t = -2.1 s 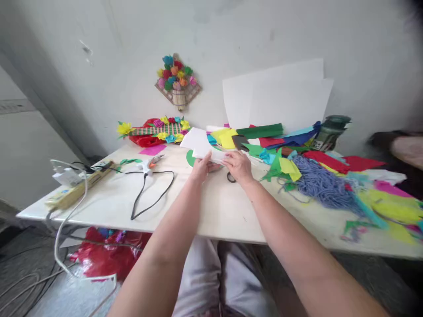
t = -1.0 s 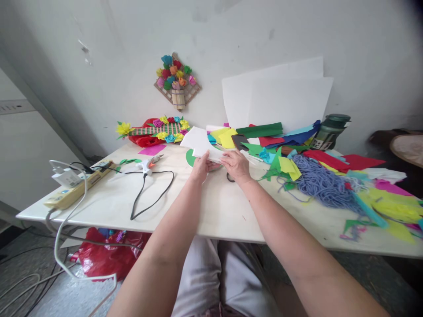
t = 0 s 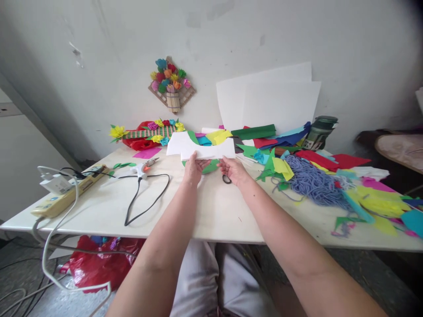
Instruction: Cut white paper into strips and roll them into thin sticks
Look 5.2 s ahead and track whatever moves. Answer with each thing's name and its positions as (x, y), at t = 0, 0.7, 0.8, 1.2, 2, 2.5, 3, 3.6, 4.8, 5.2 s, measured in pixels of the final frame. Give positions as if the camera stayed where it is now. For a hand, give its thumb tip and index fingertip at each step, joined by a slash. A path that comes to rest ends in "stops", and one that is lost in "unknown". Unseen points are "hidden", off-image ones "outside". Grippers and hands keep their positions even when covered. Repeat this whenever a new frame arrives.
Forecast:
white paper sheet with curved cutout: (197, 150) (202, 150) (203, 150) (205, 150) (205, 150) (196, 149) (191, 149) (187, 149) (195, 150) (195, 150)
black-handled scissors: (227, 178) (227, 178) (227, 178) (227, 178) (227, 178) (227, 178) (227, 168) (224, 159) (212, 165) (213, 166)
left hand: (197, 152)/(200, 150) (203, 152)/(207, 151) (205, 152)/(207, 150) (206, 152)/(210, 151) (206, 152)/(211, 152) (195, 152)/(199, 150) (191, 151)/(195, 149) (186, 151)/(189, 149) (195, 152)/(196, 149) (195, 152)/(195, 150)
right hand: (222, 156)/(221, 160) (220, 156)/(220, 160) (221, 156)/(221, 160) (221, 157)/(221, 158) (221, 157)/(222, 159) (226, 170)/(229, 167) (232, 173)/(231, 169) (225, 154)/(225, 160) (210, 161)/(213, 168) (209, 163)/(214, 169)

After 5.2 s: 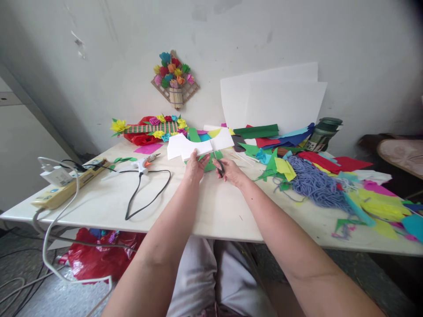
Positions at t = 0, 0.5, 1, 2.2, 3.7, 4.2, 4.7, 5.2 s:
white paper sheet with curved cutout: (197, 147) (197, 147) (199, 148) (203, 149) (204, 152) (205, 151) (200, 148) (202, 145)
black-handled scissors: (218, 163) (216, 162) (219, 162) (223, 161) (224, 160) (224, 159) (238, 158) (233, 165)
left hand: (197, 149)/(197, 147) (196, 150)/(197, 148) (199, 151)/(200, 150) (203, 152)/(202, 152) (205, 155)/(205, 154) (205, 154)/(206, 152) (208, 152)/(208, 152) (211, 153)/(211, 152)
right hand: (211, 160)/(216, 167) (208, 161)/(212, 165) (212, 158)/(217, 155) (216, 156)/(230, 154) (218, 155)/(229, 152) (215, 158)/(224, 150) (235, 149)/(232, 158) (230, 167)/(235, 165)

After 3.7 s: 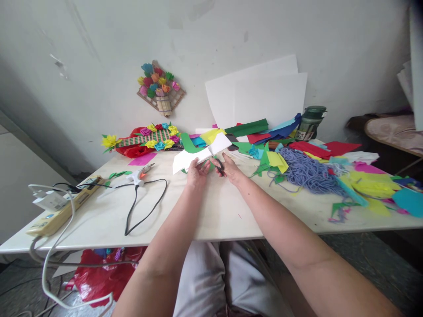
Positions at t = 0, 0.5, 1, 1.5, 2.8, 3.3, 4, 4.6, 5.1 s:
white paper sheet with curved cutout: (197, 156) (198, 155) (193, 153) (194, 150) (183, 148) (157, 159) (163, 159) (165, 152) (175, 146)
black-handled scissors: (217, 162) (216, 161) (230, 158) (227, 165) (225, 174) stops
thin white paper stick: hidden hidden hidden hidden (208, 161) (197, 162) (197, 163) (197, 164) (208, 156)
left hand: (198, 159)/(198, 158) (198, 158)/(199, 156) (201, 156)/(201, 155) (204, 156)/(204, 156) (186, 151)/(191, 152) (157, 162)/(165, 156) (162, 164)/(169, 155) (166, 156)/(172, 152) (180, 151)/(184, 151)
right hand: (210, 157)/(222, 153) (208, 160)/(216, 151) (226, 149)/(226, 158) (225, 168)/(230, 164) (213, 161)/(212, 162) (210, 160)/(209, 160) (213, 154)/(211, 153) (209, 161)/(208, 161) (214, 159)/(214, 159)

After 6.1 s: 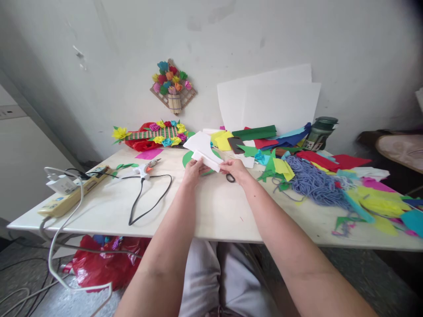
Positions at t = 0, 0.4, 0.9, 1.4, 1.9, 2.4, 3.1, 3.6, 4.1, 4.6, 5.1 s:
black-handled scissors: (230, 177) (230, 177) (230, 177) (230, 174) (229, 171) (232, 168) (223, 165) (218, 170) (219, 169) stops
thin white paper stick: (208, 159) (207, 161) (206, 163) (203, 163) (199, 163) stops
right hand: (217, 166)/(220, 166) (216, 167)/(219, 166) (216, 166)/(218, 165) (212, 166)/(214, 169) (230, 176)/(235, 172) (234, 173)/(234, 167) (217, 165)/(221, 170) (211, 170)/(217, 174) (211, 169)/(218, 173) (210, 169)/(217, 173) (208, 168)/(215, 174)

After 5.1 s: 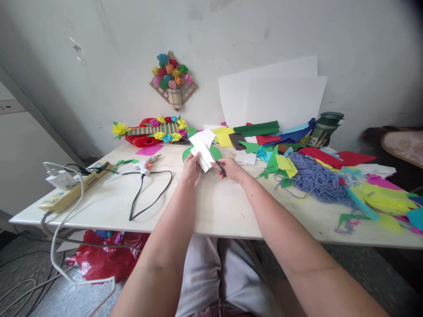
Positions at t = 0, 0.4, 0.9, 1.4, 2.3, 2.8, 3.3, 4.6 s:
white paper sheet with curved cutout: (204, 146) (208, 149) (206, 148) (210, 150) (210, 150) (211, 150) (212, 150) (214, 150)
thin white paper stick: (200, 159) (203, 162) (202, 161) (205, 163) (204, 163) (206, 163) stops
left hand: (203, 152)/(200, 152) (207, 155)/(204, 153) (205, 154)/(203, 154) (209, 156)/(207, 154) stops
right hand: (208, 164)/(216, 170) (213, 162)/(221, 170) (211, 163)/(212, 159) (214, 161)/(219, 166) (215, 160)/(216, 157) (215, 160)/(219, 155) (214, 160)/(216, 153) (215, 154)/(216, 152)

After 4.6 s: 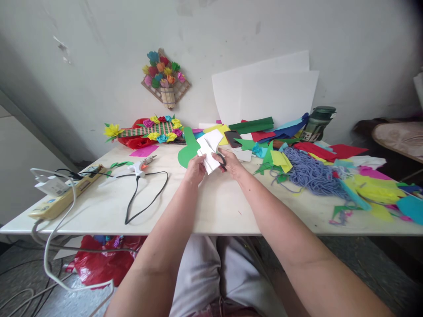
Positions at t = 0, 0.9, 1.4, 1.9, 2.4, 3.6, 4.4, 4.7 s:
white paper sheet with curved cutout: (210, 149) (212, 149) (214, 149) (213, 149) (212, 151) (201, 154) (198, 145) (198, 146)
black-handled scissors: (216, 155) (215, 154) (217, 153) (216, 153) (217, 156) (231, 150) (227, 150) (216, 164)
thin white paper stick: (204, 162) (203, 164) (202, 166) (202, 165) (199, 165) (187, 167) (199, 176) (199, 176)
right hand: (210, 153)/(211, 151) (209, 154)/(212, 149) (213, 154)/(211, 153) (212, 154)/(212, 151) (213, 155)/(212, 161) (222, 156)/(225, 150) (220, 149)/(222, 154) (214, 165)/(215, 170)

